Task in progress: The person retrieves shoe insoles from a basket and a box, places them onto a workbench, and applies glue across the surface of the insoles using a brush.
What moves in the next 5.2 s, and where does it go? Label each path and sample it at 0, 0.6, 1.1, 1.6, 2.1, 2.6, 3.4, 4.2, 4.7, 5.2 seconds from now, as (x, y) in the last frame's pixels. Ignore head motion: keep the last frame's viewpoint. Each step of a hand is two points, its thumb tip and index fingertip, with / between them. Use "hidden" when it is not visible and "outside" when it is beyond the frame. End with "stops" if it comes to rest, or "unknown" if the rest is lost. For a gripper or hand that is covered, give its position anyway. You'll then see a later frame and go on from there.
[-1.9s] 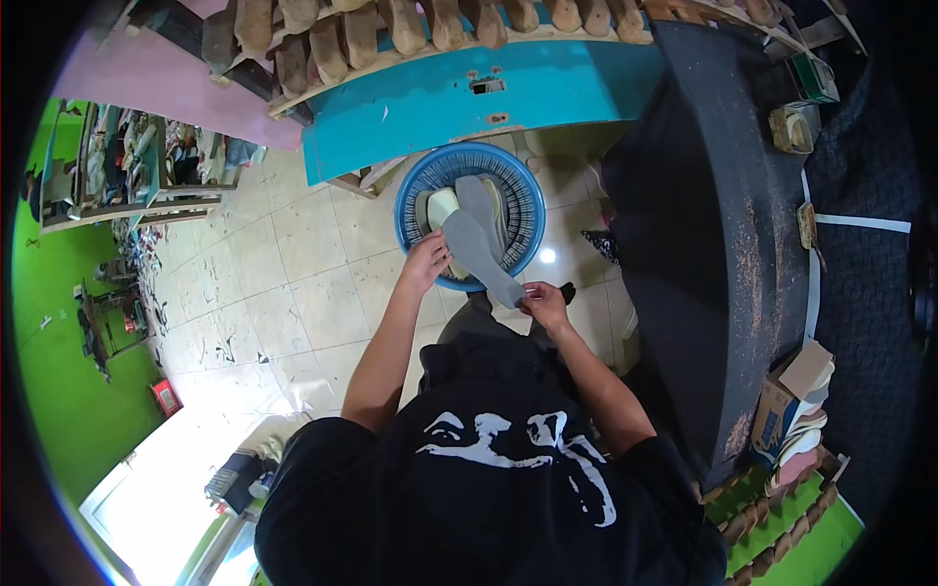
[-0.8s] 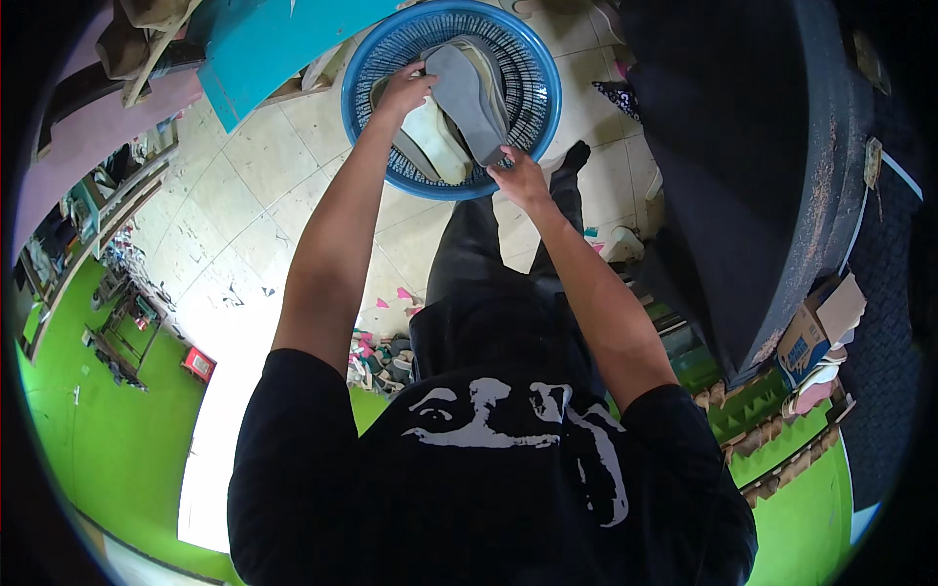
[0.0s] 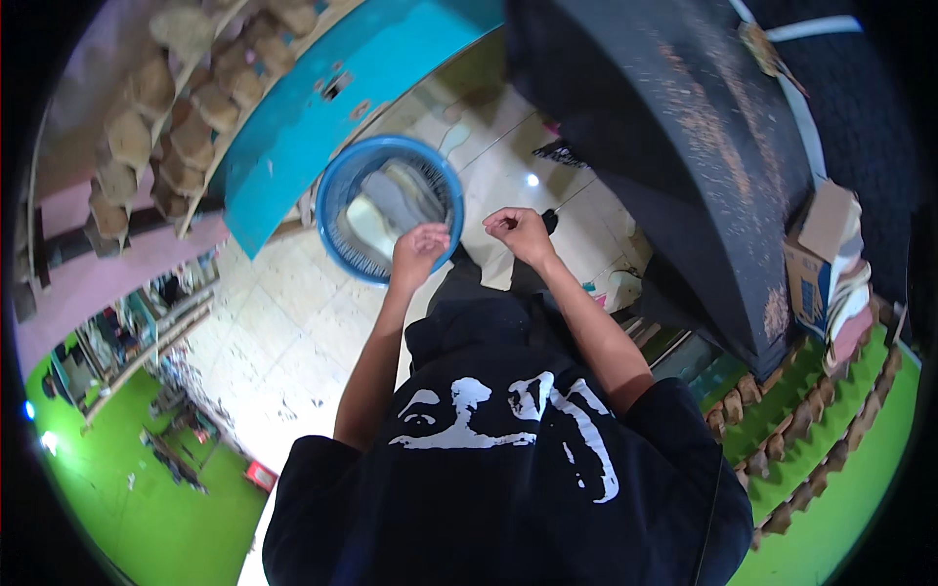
insole with pink printed side and cream side: hidden (838, 238) (838, 238) (838, 238) (838, 238) (833, 239) (859, 233) (715, 99) (721, 92) (721, 92)
left hand: (445, 245)/(444, 228) (637, 178)/(636, 175) (702, 167)/(713, 163) (721, 201)/(728, 205) (802, 237)/(807, 239) (832, 217)/(848, 212) (850, 172)/(849, 162) (654, 57)/(652, 52) (684, 45)/(676, 41) (731, 55)/(739, 29)
right hand: (488, 230)/(484, 226) (672, 204)/(671, 197) (715, 197)/(725, 181) (725, 228)/(726, 216) (786, 257)/(791, 265) (807, 259)/(815, 259) (826, 263)/(838, 265) (711, 148)/(728, 143) (749, 123)/(750, 127) (776, 82)/(774, 85)

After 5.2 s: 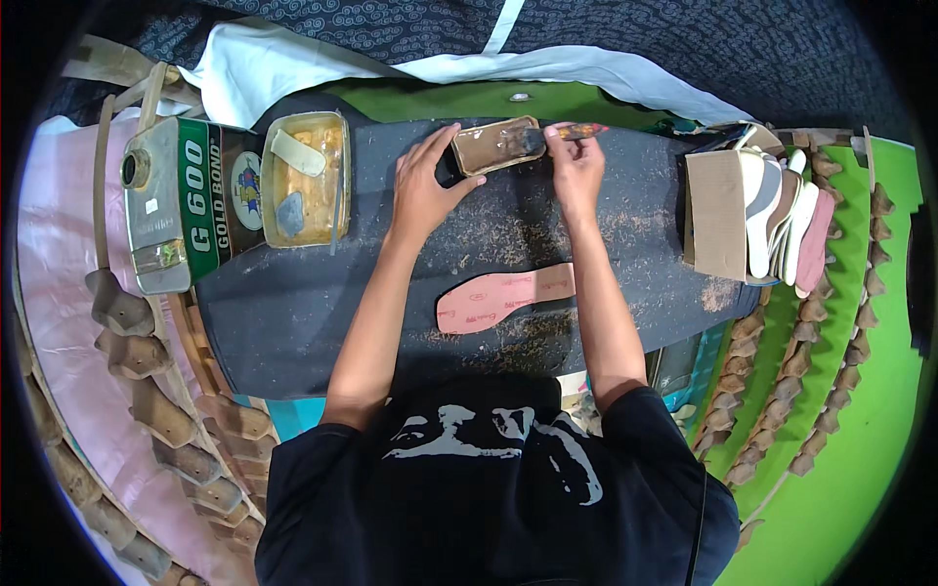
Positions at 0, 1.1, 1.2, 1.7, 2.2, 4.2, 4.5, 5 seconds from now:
glue brush with reddish wooden handle: (554, 136) (566, 176) (543, 176) (592, 300) (604, 281) (606, 278) (608, 273) (613, 270)
left hand: (480, 182)/(455, 125) (483, 179)/(460, 124) (480, 178)/(455, 124) (464, 311)/(451, 257) (471, 320)/(454, 271) unknown
right hand: (550, 128)/(551, 130) (552, 174)/(556, 158) (536, 173)/(538, 156) (590, 282)/(588, 275) (585, 265)/(595, 256) (592, 260)/(599, 250) (591, 258)/(600, 246) (599, 254)/(611, 243)

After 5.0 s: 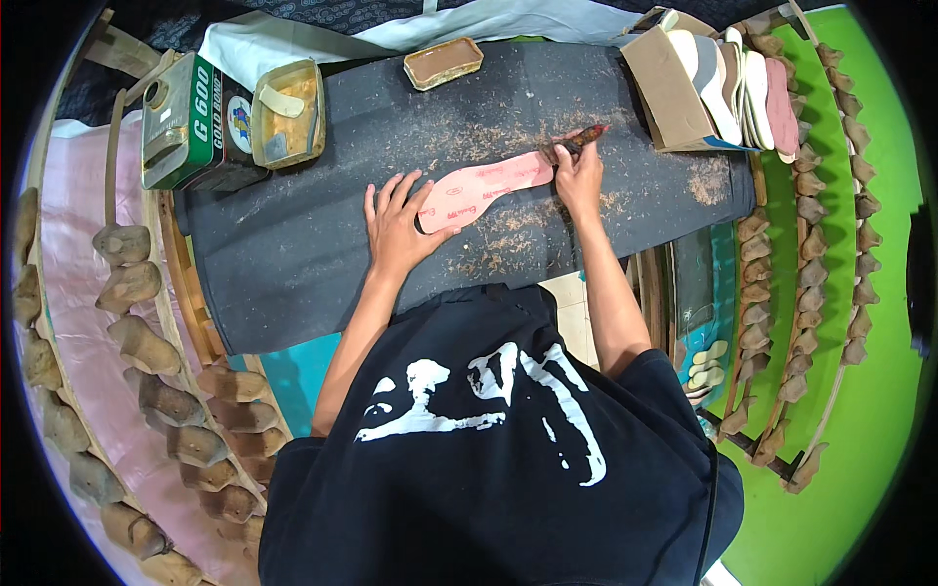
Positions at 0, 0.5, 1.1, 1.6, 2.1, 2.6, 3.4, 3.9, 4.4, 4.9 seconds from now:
glue brush with reddish wooden handle: (573, 142) (523, 142) (574, 165) (539, 177) (549, 181) (577, 158) (488, 36) (483, 35) (515, 94) (503, 184)
right hand: (563, 145)/(571, 134) (518, 153)/(527, 136) (555, 172)/(559, 164) (541, 185)/(542, 174) (543, 188)/(546, 178) (568, 160)/(571, 152) (473, 43)/(484, 33) (471, 43)/(481, 34) (516, 86)/(507, 90) (490, 189)/(504, 180)

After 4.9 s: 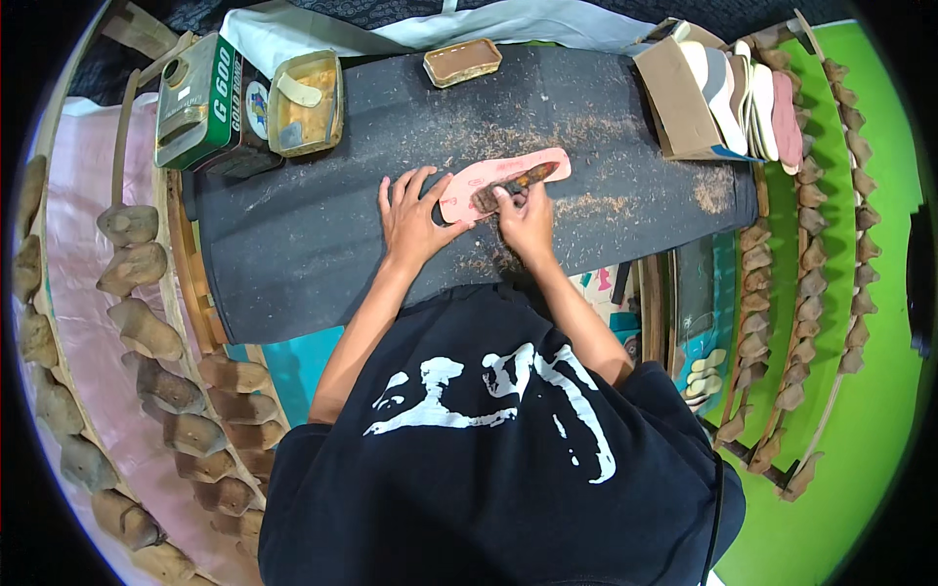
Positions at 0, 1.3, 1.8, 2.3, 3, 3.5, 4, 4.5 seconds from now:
insole with pink printed side and cream side: (495, 177) (499, 185) (498, 185) (479, 193) (499, 182) stops
glue brush with reddish wooden handle: (514, 185) (553, 151) (549, 148) (502, 155) (551, 140) (577, 152) (592, 165) (465, 203)
left hand: (467, 229)/(449, 181) (460, 229)/(445, 186) (460, 229)/(446, 187) (459, 229)/(445, 188) (456, 229)/(444, 189) (457, 229)/(440, 191) stops
right hand: (502, 188)/(516, 180) (531, 157)/(546, 152) (521, 152)/(536, 154) (485, 165)/(496, 160) (526, 148)/(536, 144) (554, 155)/(565, 153) (581, 165)/(589, 161) (467, 210)/(465, 199)

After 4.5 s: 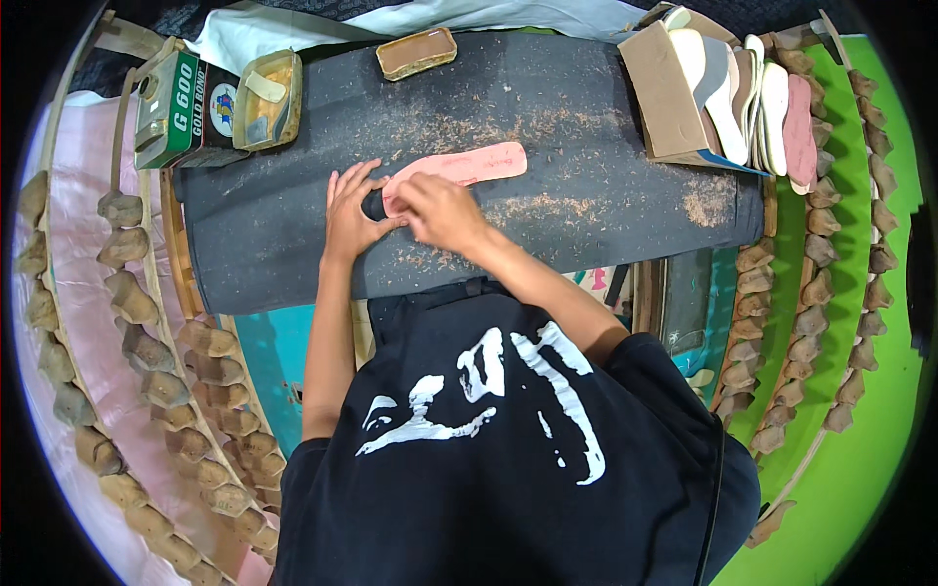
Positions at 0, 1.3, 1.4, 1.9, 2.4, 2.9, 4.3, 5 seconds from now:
insole with pink printed side and cream side: (456, 168) (450, 169) (448, 167) (447, 175) (453, 173) (442, 178) (462, 168) (451, 226)
glue brush with reddish wooden handle: (407, 198) (435, 193) (433, 186) (515, 151) (540, 138) (496, 137) (465, 41) (465, 41)
left hand: (404, 224)/(387, 185) (398, 229)/(383, 187) (396, 231)/(382, 188) (402, 229)/(385, 186) (409, 226)/(390, 184) (420, 220)/(398, 185) (403, 206)/(391, 193) (366, 253)/(360, 245)
right hand: (410, 205)/(407, 194) (448, 189)/(447, 179) (444, 193)/(439, 179) (509, 157)/(513, 147) (519, 144)/(528, 141) (475, 139)/(485, 134) (529, 167)/(535, 151) (520, 185)/(520, 181)

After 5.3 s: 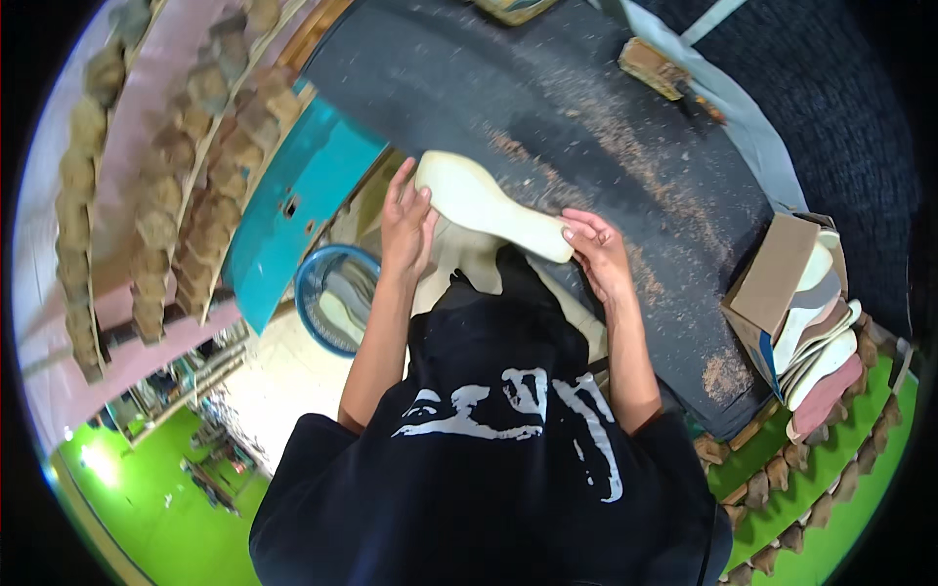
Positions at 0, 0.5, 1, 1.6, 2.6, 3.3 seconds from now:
insole with pink printed side and cream side: (490, 207) (353, 351) (320, 379) (336, 335) (341, 306) (340, 305)
left hand: (426, 186)/(411, 158) (320, 341)/(333, 319) (346, 373)/(342, 360) (348, 320)/(342, 310) (366, 314)/(358, 295) (376, 328)/(377, 322)
right hand: (564, 229)/(562, 211) (433, 329)/(430, 317) (380, 372)/(379, 357) (393, 346)/(389, 329) (402, 319)/(395, 305) (431, 339)/(424, 338)

